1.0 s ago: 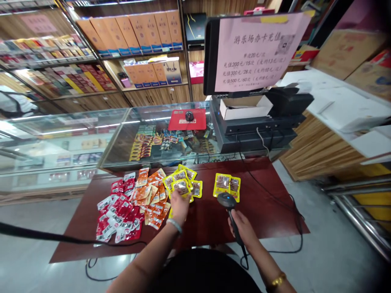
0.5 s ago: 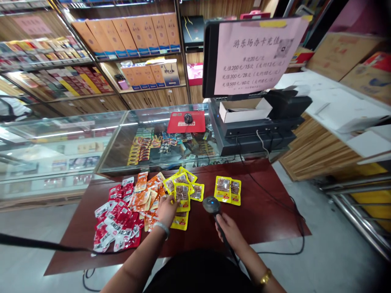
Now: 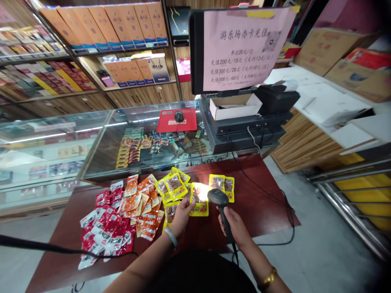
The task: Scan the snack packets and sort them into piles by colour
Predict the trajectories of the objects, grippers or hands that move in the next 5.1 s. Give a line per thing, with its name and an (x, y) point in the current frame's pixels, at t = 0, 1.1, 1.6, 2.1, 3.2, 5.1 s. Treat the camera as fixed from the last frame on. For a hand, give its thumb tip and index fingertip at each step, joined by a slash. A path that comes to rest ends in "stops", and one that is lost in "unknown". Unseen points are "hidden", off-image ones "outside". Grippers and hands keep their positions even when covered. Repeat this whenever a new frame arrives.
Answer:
black handheld barcode scanner: (219, 202) (238, 207) (214, 206) (218, 201) (225, 206) (213, 219)
yellow snack packet: (199, 195) (226, 182) (220, 181) stops
yellow snack packet: hidden (175, 184) (173, 185) (197, 193) (225, 206) (225, 206)
yellow snack packet: (188, 193) (188, 193) (188, 193) (188, 193) (195, 192) (220, 201)
left hand: (196, 202)/(194, 205) (226, 196)/(220, 184) (180, 190)/(165, 187) (194, 196)/(191, 195) (190, 194)/(187, 187) (173, 233)/(171, 220)
right hand: (225, 206)/(219, 212) (243, 214)/(241, 224) (218, 212)/(220, 221) (223, 205)/(222, 217) (230, 211)/(229, 220) (217, 225)/(219, 232)

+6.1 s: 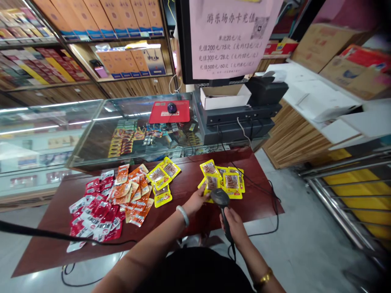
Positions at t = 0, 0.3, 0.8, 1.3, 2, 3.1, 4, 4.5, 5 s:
black handheld barcode scanner: (221, 202) (218, 200) (197, 205) (202, 202) (226, 196) (201, 201) (229, 199) (221, 200) (205, 203)
yellow snack packet: (204, 188) (216, 181) (216, 181) (216, 181) hidden hidden hidden hidden hidden
yellow snack packet: (162, 195) (159, 197) (165, 195) (193, 190) (233, 183) stops
yellow snack packet: (158, 177) (158, 177) (158, 177) (158, 177) (158, 177) (182, 198) (212, 177) (217, 176) (217, 176)
yellow snack packet: (170, 168) (170, 168) (170, 168) (170, 168) (170, 168) (170, 168) (170, 168) (170, 168) (177, 188)
right hand: (224, 207)/(222, 214) (221, 206)/(220, 215) (200, 209)/(201, 215) (206, 205)/(207, 214) (230, 201)/(228, 211) (204, 206)/(206, 213) (233, 204)/(230, 213) (225, 205)/(222, 212) (208, 207)/(207, 213)

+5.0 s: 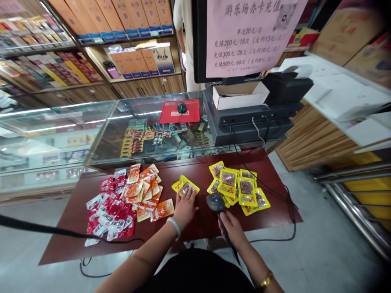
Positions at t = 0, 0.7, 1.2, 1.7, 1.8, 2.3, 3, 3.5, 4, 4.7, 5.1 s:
black handheld barcode scanner: (217, 207) (219, 211) (233, 205) (256, 206) (255, 205) (215, 213) (182, 212) (185, 185) (194, 181) (181, 192) (183, 196)
yellow snack packet: (187, 189) (194, 199) (212, 189) (230, 180) (234, 178) stops
orange snack packet: (162, 210) (162, 210) (162, 210) (162, 210) (162, 210) (164, 214) (168, 203) (184, 189) (198, 176) stops
left hand: (195, 203)/(195, 188) (194, 202)/(189, 196) unknown
right hand: (220, 212)/(219, 218) (224, 216)/(221, 221) (238, 212)/(234, 217) (262, 212)/(255, 220) (261, 213)/(254, 220) (219, 218)/(221, 226) (182, 219)/(185, 222) (187, 190)/(191, 197) (196, 183)/(201, 191) (181, 198)/(185, 202) (184, 202)/(188, 207)

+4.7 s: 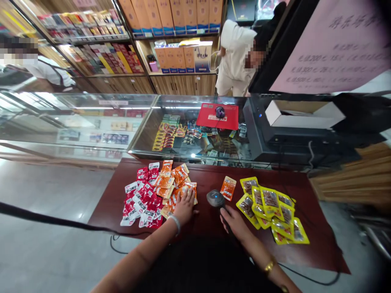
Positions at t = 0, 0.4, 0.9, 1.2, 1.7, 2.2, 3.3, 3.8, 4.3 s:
black handheld barcode scanner: (217, 202) (220, 207) (221, 203) (225, 202) (228, 199) (226, 201) (230, 210) (224, 209) (232, 211)
orange snack packet: (191, 192) (191, 192) (204, 195) (211, 199) (224, 194) (235, 195) hidden hidden hidden
orange snack packet: hidden hidden (193, 191) (193, 191) (193, 191) (196, 191) (236, 188) stops
orange snack packet: hidden hidden hidden hidden hidden (196, 203) (202, 190) (205, 190) (224, 187)
left hand: (197, 210)/(195, 192) (189, 201)/(187, 190) (205, 195)/(200, 194) (208, 197)/(207, 196) (218, 198)/(220, 192) (192, 196)/(186, 193) (207, 194)/(203, 187) (205, 190)/(202, 190) (223, 191)/(221, 189)
right hand: (219, 208)/(219, 213) (223, 214)/(223, 219) (225, 210)/(225, 217) (228, 209)/(227, 215) (232, 205)/(231, 212) (228, 207)/(228, 214) (234, 217)/(232, 222) (227, 217)/(226, 221) (236, 219)/(235, 224)

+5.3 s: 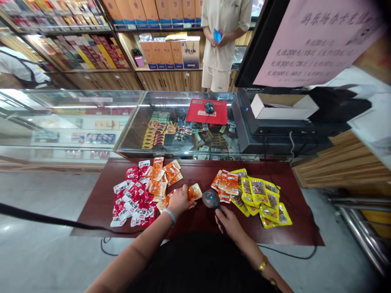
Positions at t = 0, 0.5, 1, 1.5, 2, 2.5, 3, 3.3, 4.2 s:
black handheld barcode scanner: (212, 202) (223, 202) (220, 201) (216, 202) (217, 201) (219, 199) (221, 201) (219, 203) (207, 207)
orange snack packet: (194, 193) (212, 190) (224, 184) (224, 184) (224, 184) hidden hidden hidden hidden
orange snack packet: hidden hidden (188, 200) (192, 192) (209, 194) (209, 194) (209, 194) (205, 185) (220, 185)
orange snack packet: hidden hidden hidden hidden (190, 186) (207, 186) (224, 184) (224, 184) hidden
orange snack packet: hidden hidden hidden hidden hidden (168, 204) (168, 204) (168, 204) (170, 211)
left hand: (195, 203)/(188, 191) (212, 201)/(208, 187) (184, 208)/(185, 193) (187, 190)/(186, 190) (188, 187)/(185, 186) (206, 191)/(206, 187) (195, 196)/(193, 189) (202, 189)/(199, 185) (170, 211)/(166, 197)
right hand: (215, 209)/(216, 215) (226, 208)/(226, 214) (223, 207)/(224, 214) (219, 209)/(220, 214) (221, 209)/(221, 215) (223, 205)/(222, 212) (224, 207)/(224, 213) (222, 209)/(222, 215) (211, 213)/(210, 217)

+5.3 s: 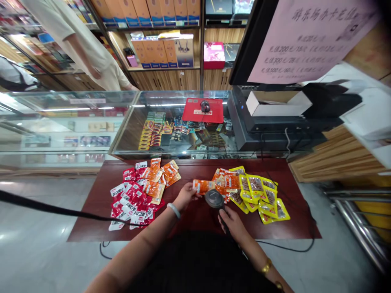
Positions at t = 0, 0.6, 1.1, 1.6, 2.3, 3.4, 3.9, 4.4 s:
black handheld barcode scanner: (216, 203) (210, 201) (209, 200) (204, 200) (206, 200) (210, 198) (210, 197) (207, 198)
orange snack packet: (202, 187) (200, 173) stops
orange snack packet: (171, 173) (173, 174) (183, 191) (191, 183) (204, 179) (204, 179) (204, 179) hidden
orange snack packet: hidden hidden hidden (183, 196) (186, 190) (201, 194) (201, 194) hidden
orange snack packet: hidden hidden (170, 168) (170, 168) (170, 168) (171, 169) (187, 184) (197, 187)
left hand: (199, 187)/(197, 187) (180, 183)/(175, 173) (182, 187)/(179, 186) (191, 177)/(189, 181) (183, 197)/(181, 190) (183, 175)/(174, 165) (184, 182)/(188, 175) (194, 195)/(192, 187)
right hand: (219, 209)/(219, 215) (213, 208)/(213, 211) (212, 207)/(212, 210) (208, 207)/(210, 212) (210, 206)/(211, 210) (213, 204)/(214, 209) (213, 203)/(215, 208) (210, 205)/(211, 209)

